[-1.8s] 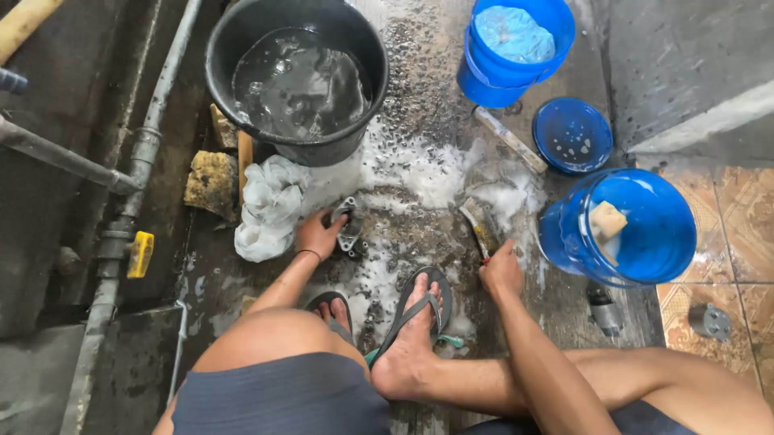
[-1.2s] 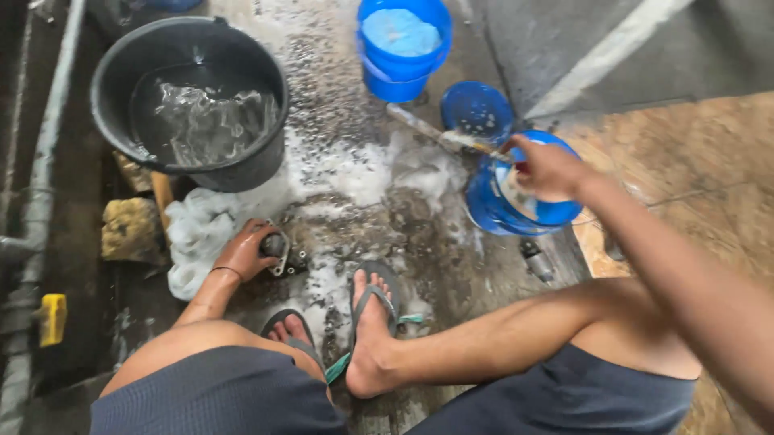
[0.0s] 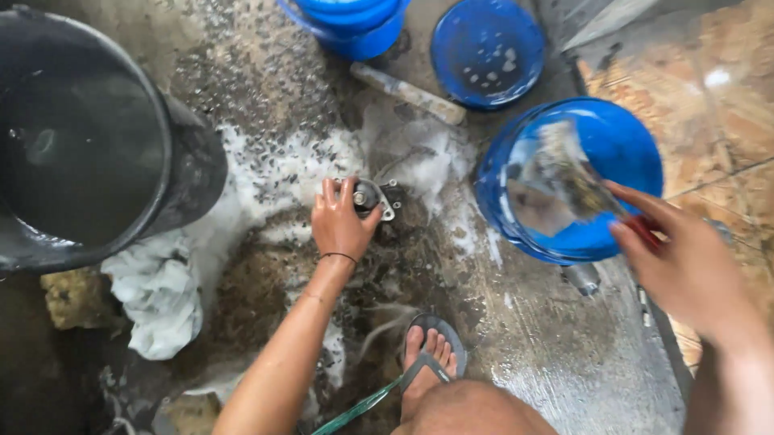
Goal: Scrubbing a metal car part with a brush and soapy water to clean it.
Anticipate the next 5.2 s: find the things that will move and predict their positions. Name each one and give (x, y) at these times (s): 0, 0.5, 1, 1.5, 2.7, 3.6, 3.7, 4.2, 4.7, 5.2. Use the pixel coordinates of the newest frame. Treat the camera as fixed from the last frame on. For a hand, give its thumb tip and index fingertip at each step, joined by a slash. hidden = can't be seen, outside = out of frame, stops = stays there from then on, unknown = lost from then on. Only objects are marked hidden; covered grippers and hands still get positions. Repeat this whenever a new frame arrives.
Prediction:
wire brush with red handle: (587, 181) (407, 216) (395, 207) (408, 224) (405, 218) (404, 203) (390, 182) (406, 191) (397, 191) (412, 231)
left hand: (379, 211)/(354, 182) (372, 185)/(353, 183) (371, 185)/(355, 188) (370, 186)/(357, 189) (364, 187)/(358, 186) (364, 188)/(361, 181) (366, 187)/(362, 180) (365, 185)/(357, 179) (368, 186)/(363, 180) (380, 185)/(363, 184)
right hand: (621, 229)/(608, 187) (420, 257)/(413, 228) (411, 249)/(403, 220) (425, 269)/(416, 238) (429, 267)/(419, 236) (413, 234)/(409, 207) (401, 217)/(396, 188) (426, 230)/(416, 198) (403, 227)/(404, 196) (422, 271)/(424, 243)

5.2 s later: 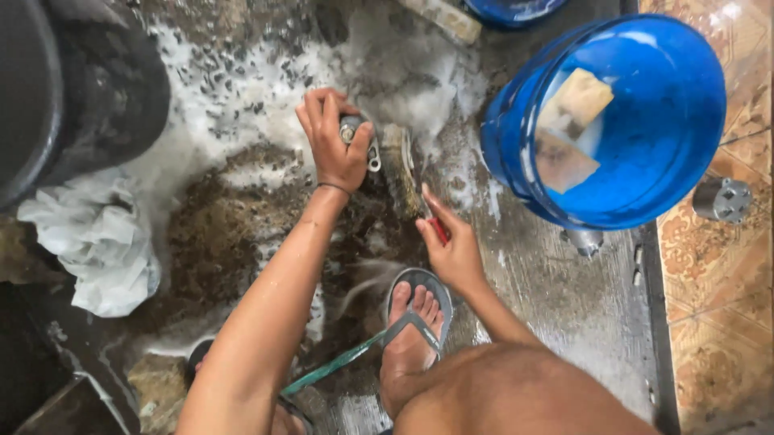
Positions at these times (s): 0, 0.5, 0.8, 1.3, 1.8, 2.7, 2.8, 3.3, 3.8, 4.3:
silver metal housing with flange: (354, 134) (361, 132) (357, 134) (356, 136) (354, 135) (351, 136) (351, 136) (335, 146) (329, 156) (324, 150)
wire brush with red handle: (410, 181) (411, 143) (412, 180) (403, 139) (387, 109) (404, 154) (404, 185) (494, 175) (572, 144) (655, 166)
left hand: (374, 122)/(351, 119) (380, 122)/(358, 115) (377, 124)/(354, 117) (374, 124)/(352, 119) (374, 126)/(352, 119) (369, 123)/(350, 121) (374, 128)/(350, 122) (345, 138)/(343, 121) (319, 164)/(319, 121) (342, 155)/(305, 112)
right hand: (420, 227)/(423, 196) (413, 183)/(418, 150) (422, 227)/(425, 190) (411, 183)/(413, 151) (396, 151)/(397, 116) (414, 200)/(415, 160) (415, 234)/(414, 197) (515, 254)/(525, 191) (598, 172)/(589, 149) (689, 254)/(698, 197)

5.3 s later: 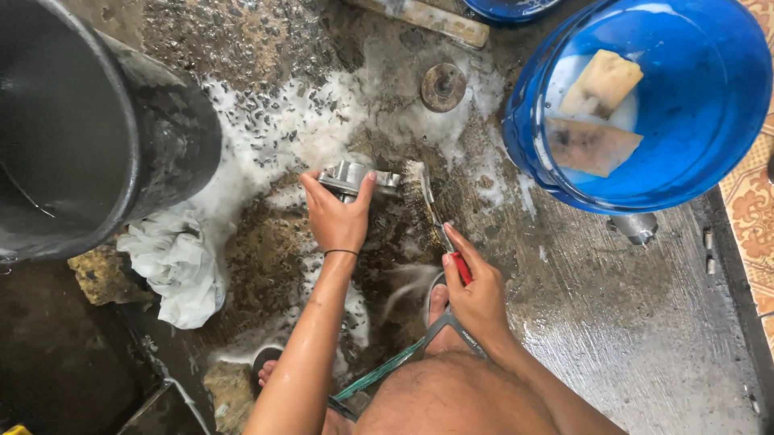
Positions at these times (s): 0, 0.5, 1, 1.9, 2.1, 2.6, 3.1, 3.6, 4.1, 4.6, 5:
wire brush with red handle: (431, 211) (420, 220) (420, 209) (405, 169) (417, 211) (419, 214) (402, 168) (404, 180) (407, 199) (423, 213) (418, 194)
left hand: (375, 179)/(323, 174) (366, 164)/(326, 168) (363, 154)/(328, 161) (363, 149)/(334, 155) (359, 148)/(332, 159) (366, 153)/(334, 158) (365, 154)/(334, 163) (347, 170)/(326, 188) (348, 174)/(326, 191) (357, 171)/(331, 187) (367, 182)/(346, 184)
right hand: (447, 262)/(443, 228) (438, 268)/(432, 239) (439, 257)/(434, 227) (417, 206)/(415, 173) (433, 253)/(429, 218) (438, 258)/(431, 227) (415, 203)/(407, 172) (420, 225)/(416, 191) (417, 244)/(414, 206) (429, 241)/(429, 209) (430, 236)/(425, 199)

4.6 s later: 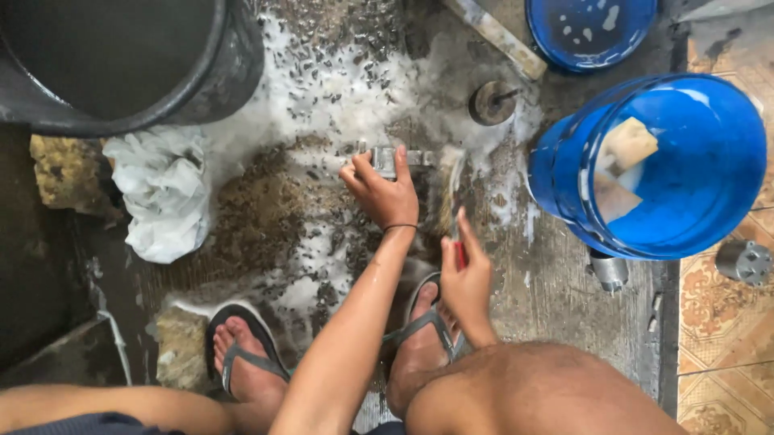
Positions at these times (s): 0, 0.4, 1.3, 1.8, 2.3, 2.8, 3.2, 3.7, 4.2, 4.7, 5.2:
silver metal housing with flange: (388, 161) (406, 165) (425, 154) (425, 154) (428, 157) (429, 156) (422, 150) (425, 148) (418, 144) (407, 159) (414, 164)
wire brush with red handle: (453, 203) (466, 182) (474, 158) (466, 124) (475, 155) (477, 193) (474, 197) (479, 181) (471, 160) (633, 252) (655, 167)
left hand: (403, 145)/(371, 152) (410, 158)/(388, 154) (445, 152)/(410, 133) (445, 153)/(412, 133) (447, 157)/(414, 135) (447, 155)/(415, 133) (442, 150)/(410, 131) (446, 149)/(413, 130) (436, 140)/(407, 128) (408, 150)/(384, 137) (424, 200)/(408, 139)
right hand: (450, 231)/(462, 200) (463, 224)/(472, 188) (470, 200)/(473, 162) (463, 171)/(466, 133) (477, 213)/(481, 172) (476, 247)/(484, 208) (471, 241)/(477, 204) (470, 228)/(484, 192) (468, 212)/(478, 174) (630, 321)/(651, 280) (674, 202)/(668, 177)

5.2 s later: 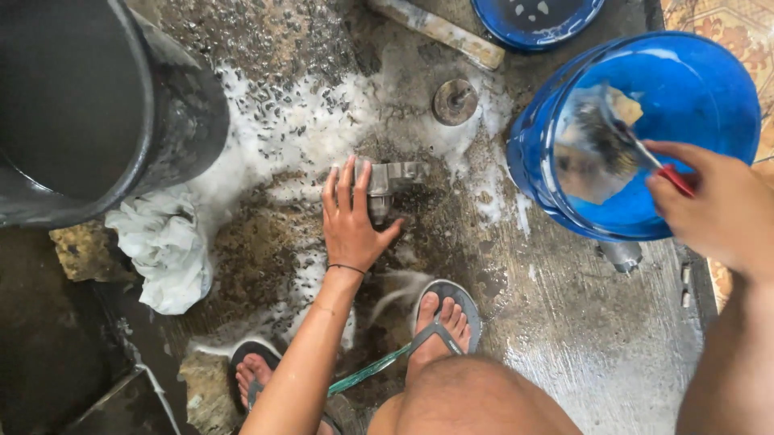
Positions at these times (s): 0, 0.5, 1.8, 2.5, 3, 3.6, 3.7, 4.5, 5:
silver metal housing with flange: (381, 186) (356, 180) (348, 156) (339, 150) (331, 148) (338, 152) (338, 150) (337, 151) (344, 151)
wire brush with red handle: (629, 141) (592, 160) (412, 193) (390, 114) (395, 171) (374, 152) (386, 161) (390, 116) (398, 114)
left hand: (401, 217)/(366, 164) (352, 190)/(343, 165) (354, 140)/(325, 126) (341, 142)/(319, 127) (340, 146)/(322, 127) (345, 152)/(326, 133) (349, 151)/(326, 133) stops
right hand: (655, 177)/(647, 148) (603, 177)/(598, 155) (424, 240)/(421, 205) (399, 163)/(395, 128) (405, 208)/(401, 166) (391, 183)/(383, 145) (399, 198)/(395, 157) (402, 156)/(398, 123) (419, 162)/(410, 126)

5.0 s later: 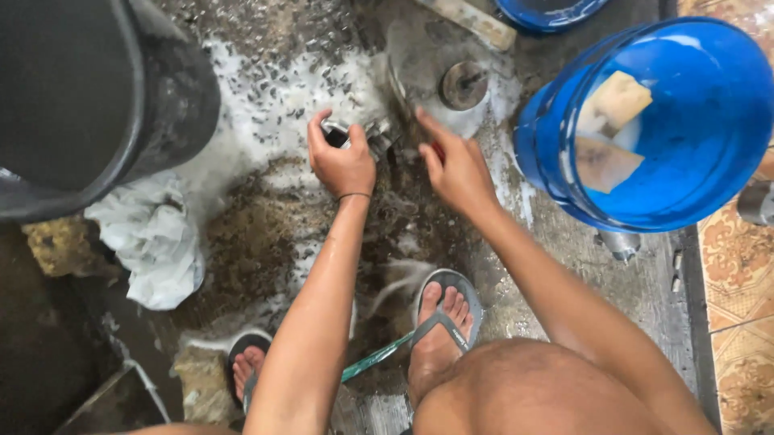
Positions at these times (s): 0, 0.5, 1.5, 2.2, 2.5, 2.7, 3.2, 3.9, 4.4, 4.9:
silver metal housing with flange: (345, 137) (349, 136) (354, 134) (361, 150) (363, 153) (369, 151) (365, 153) (362, 150) stops
wire brush with red handle: (404, 99) (432, 148) (409, 101) (416, 156) (444, 174) (394, 129) (407, 146) (402, 109) (410, 131) (429, 169)
left hand: (351, 131)/(330, 112) (353, 132)/(337, 109) (363, 134)/(355, 109) (373, 150)/(357, 120) (373, 153)/(360, 123) (379, 154)/(363, 125) (376, 153)/(362, 123) (375, 150)/(364, 121) stops
right hand: (425, 150)/(416, 112) (454, 198)/(442, 159) (427, 154)/(420, 115) (448, 206)/(429, 169) (476, 227)/(459, 192) (428, 169)/(411, 138) (432, 191)/(419, 153) (422, 161)/(414, 126) (440, 184)/(424, 146) (460, 222)/(444, 183)

